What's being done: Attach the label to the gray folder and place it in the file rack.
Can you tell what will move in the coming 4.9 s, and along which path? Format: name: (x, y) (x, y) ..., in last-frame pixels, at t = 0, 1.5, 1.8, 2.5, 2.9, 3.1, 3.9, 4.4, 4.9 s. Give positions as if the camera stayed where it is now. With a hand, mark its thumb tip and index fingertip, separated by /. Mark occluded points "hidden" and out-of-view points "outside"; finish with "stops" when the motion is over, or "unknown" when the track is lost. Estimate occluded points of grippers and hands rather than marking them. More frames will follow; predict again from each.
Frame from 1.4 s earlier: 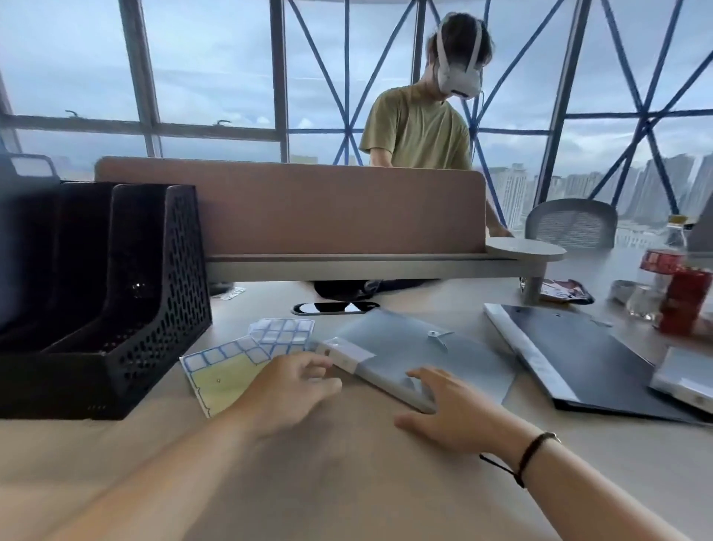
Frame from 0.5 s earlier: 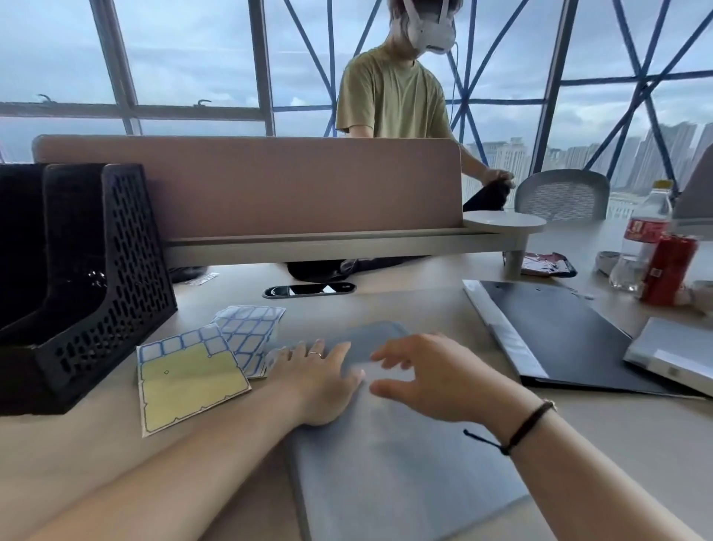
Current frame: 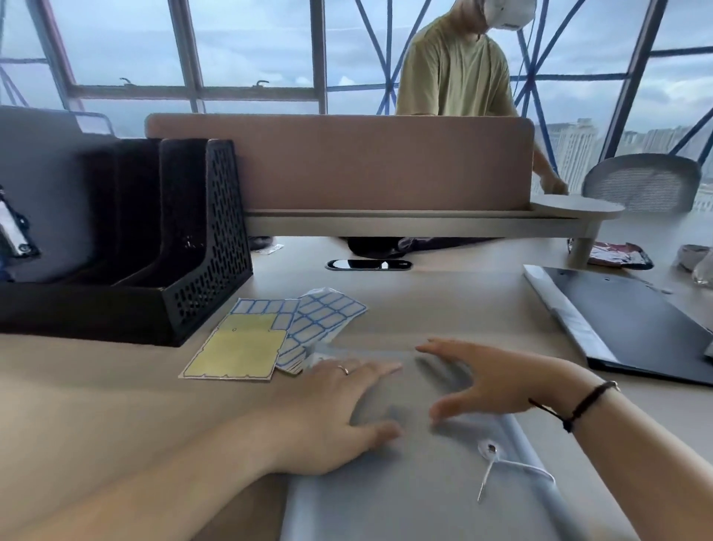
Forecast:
translucent gray folder: (418, 469) (298, 447) stops
yellow label backing sheet: (243, 339) (294, 320) (293, 320) (306, 326) (328, 319) (331, 349) (321, 399) (323, 396) (303, 401)
left hand: (399, 420)/(399, 355) (308, 356)/(293, 303) (301, 350)/(280, 303) (303, 342)/(284, 307) (311, 338)/(302, 291) (297, 297)/(285, 272) (323, 343)/(321, 289) (332, 341)/(329, 303) (324, 330)/(329, 305)
right hand: (429, 417)/(414, 342) (299, 412)/(300, 363) (303, 398)/(308, 363) (318, 357)/(329, 324) (347, 310)/(344, 303) (356, 333)/(354, 312) (339, 347)/(335, 311) (332, 341)/(341, 292) (330, 350)/(329, 308)

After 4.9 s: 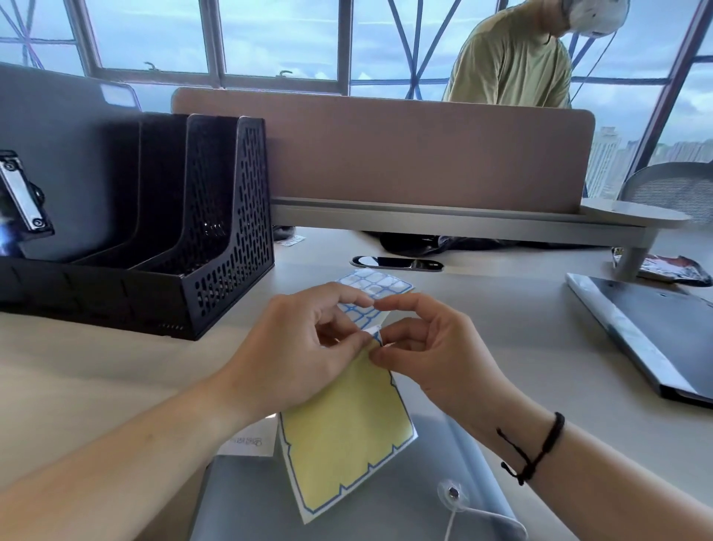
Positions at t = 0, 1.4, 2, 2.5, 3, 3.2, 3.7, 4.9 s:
yellow label backing sheet: (343, 418) (333, 415) (342, 408) (381, 358) (468, 331) (462, 321) stops
blue-bordered white label: (371, 332) (358, 331) (328, 306) (338, 292) (357, 348) (380, 355) (397, 361) (408, 359)
left hand: (368, 335)/(375, 306) (357, 326)/(367, 296) (305, 285)/(304, 252) (315, 274)/(306, 249) (349, 328)/(356, 298) (367, 341)/(375, 308) (383, 360)/(400, 316) (392, 375)/(412, 318)
right hand: (372, 358)/(373, 310) (366, 365)/(368, 312) (373, 371)/(370, 319) (406, 316)/(406, 281) (490, 316)/(499, 301) (426, 311)/(433, 307) (413, 357)/(404, 335) (423, 355)/(409, 331)

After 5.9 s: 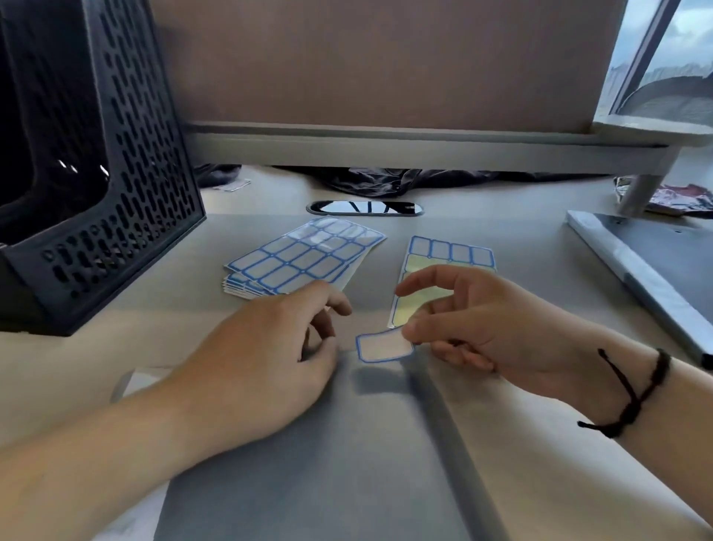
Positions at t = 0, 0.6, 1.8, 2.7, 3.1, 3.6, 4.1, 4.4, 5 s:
blue-bordered white label: (384, 346) (384, 364) (385, 364) (379, 363) stops
left hand: (337, 343)/(352, 318) (343, 347)/(361, 324) (341, 365)/(369, 370) (343, 319)/(328, 321) (333, 319)/(325, 321) stops
right hand: (400, 337)/(392, 300) (394, 352)/(390, 312) (396, 361)/(421, 334) (385, 349)/(369, 323) (356, 430)/(334, 342) (403, 409)/(380, 322) (347, 444)/(326, 347) (407, 421)/(378, 337) (398, 423)/(371, 337)

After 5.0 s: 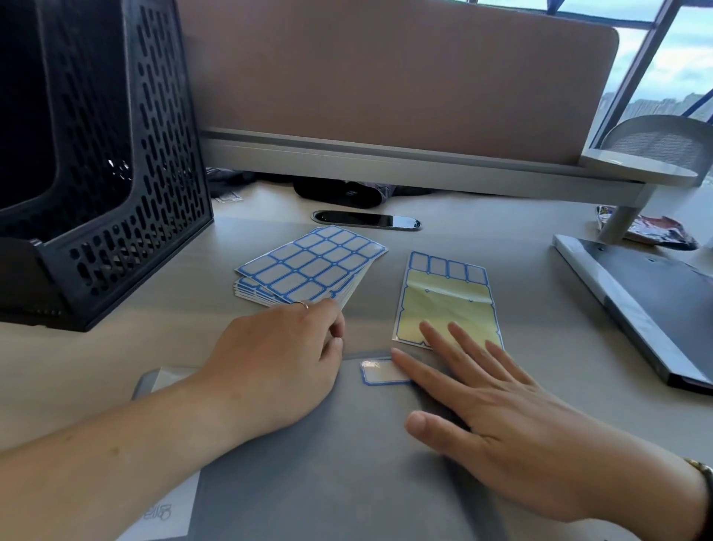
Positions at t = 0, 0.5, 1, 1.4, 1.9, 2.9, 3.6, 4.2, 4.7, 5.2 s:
translucent gray folder: (312, 496) (312, 496) (312, 496) (312, 496) (312, 496) (312, 496) (312, 496) (274, 511) (208, 508) outside
blue-bordered white label: (387, 371) (387, 371) (387, 371) (387, 371) (387, 371) (387, 371) (387, 371) (387, 371) (341, 338) outside
left hand: (342, 326)/(338, 328) (344, 326)/(339, 327) (344, 329)/(339, 325) (335, 323)/(338, 325) (339, 321)/(342, 319) (343, 327)/(342, 325) (275, 383)/(277, 328) (70, 428)/(89, 392) (13, 478)/(47, 396) unknown
right hand: (409, 425)/(381, 345) (378, 460)/(355, 357) (355, 447)/(336, 352) (384, 422)/(371, 337) (352, 360)/(360, 282) (390, 364)/(399, 282) (434, 513)/(417, 362) (365, 460)/(381, 386) (359, 432)/(407, 334) outside/(16, 105)

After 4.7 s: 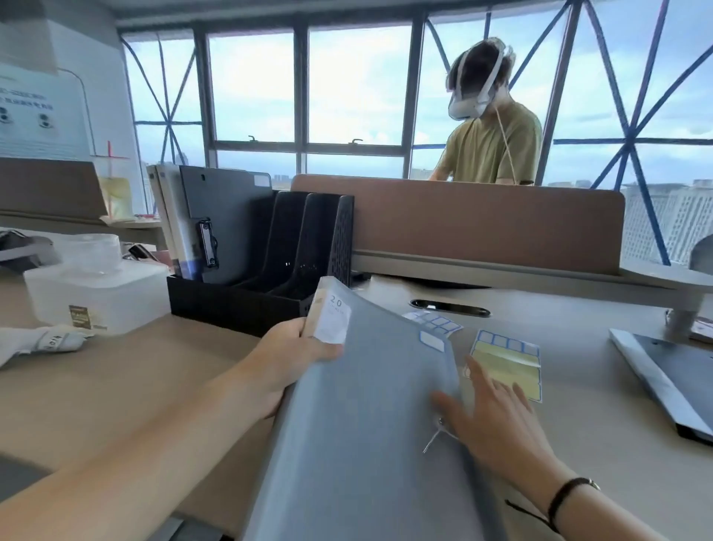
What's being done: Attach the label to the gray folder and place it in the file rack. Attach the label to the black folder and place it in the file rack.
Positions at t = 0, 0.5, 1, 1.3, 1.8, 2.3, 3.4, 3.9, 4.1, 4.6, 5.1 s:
translucent gray folder: (368, 418) (287, 286) (182, 181) (200, 174) (239, 235) (232, 232) hidden hidden hidden hidden hidden
blue-bordered white label: (432, 341) (329, 190) (204, 85) (225, 103) (263, 178) stops
black folder with gray spine: (680, 379) (680, 379) (680, 379) (680, 379) (680, 379) (680, 379) (680, 379) outside outside (698, 431) (690, 494)
left hand: (341, 355)/(343, 338) (241, 230)/(230, 207) (152, 145)/(122, 115) (173, 152)/(153, 126) (214, 208)/(204, 186) (218, 240)/(216, 195) (533, 346)/(548, 338) (647, 395)/(652, 384) (659, 383)/(648, 361) (651, 419)/(647, 383) (672, 452)/(658, 413)
right hand: (439, 389)/(466, 355) (294, 290)/(332, 254) (173, 242)/(194, 217) (177, 231)/(197, 203) (221, 256)/(235, 232) (208, 272)/(212, 251) (596, 399)/(608, 363) (670, 399)/(672, 409) (663, 405)/(668, 434) (688, 419)/(712, 409) (675, 497)/(693, 456)

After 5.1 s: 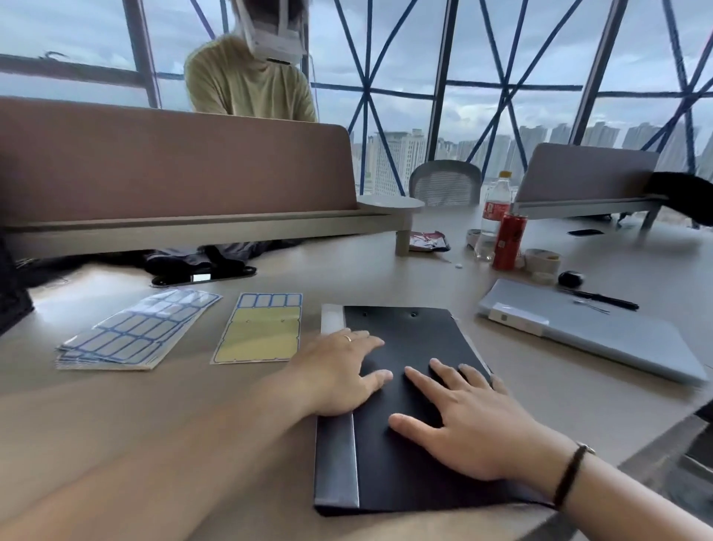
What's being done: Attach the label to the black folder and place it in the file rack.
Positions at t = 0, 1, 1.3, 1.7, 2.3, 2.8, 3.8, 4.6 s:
yellow label backing sheet: (262, 327) (262, 327) (262, 327) (190, 364) (210, 360) (272, 309) (95, 486) (89, 521)
black folder with gray spine: (407, 396) outside outside outside stops
left hand: (392, 368)/(384, 333) (115, 501)/(114, 420) (114, 403)/(105, 365) (138, 389)/(135, 363) (130, 398)/(123, 367) (107, 415)/(94, 375) (58, 360)/(42, 313) (110, 407)/(112, 347)
right hand: (392, 416)/(406, 363) outside/(152, 453) outside/(123, 445) (182, 370)/(209, 328) (210, 369)/(245, 324) (292, 291)/(296, 284) (152, 401)/(148, 377) (128, 388)/(130, 385)

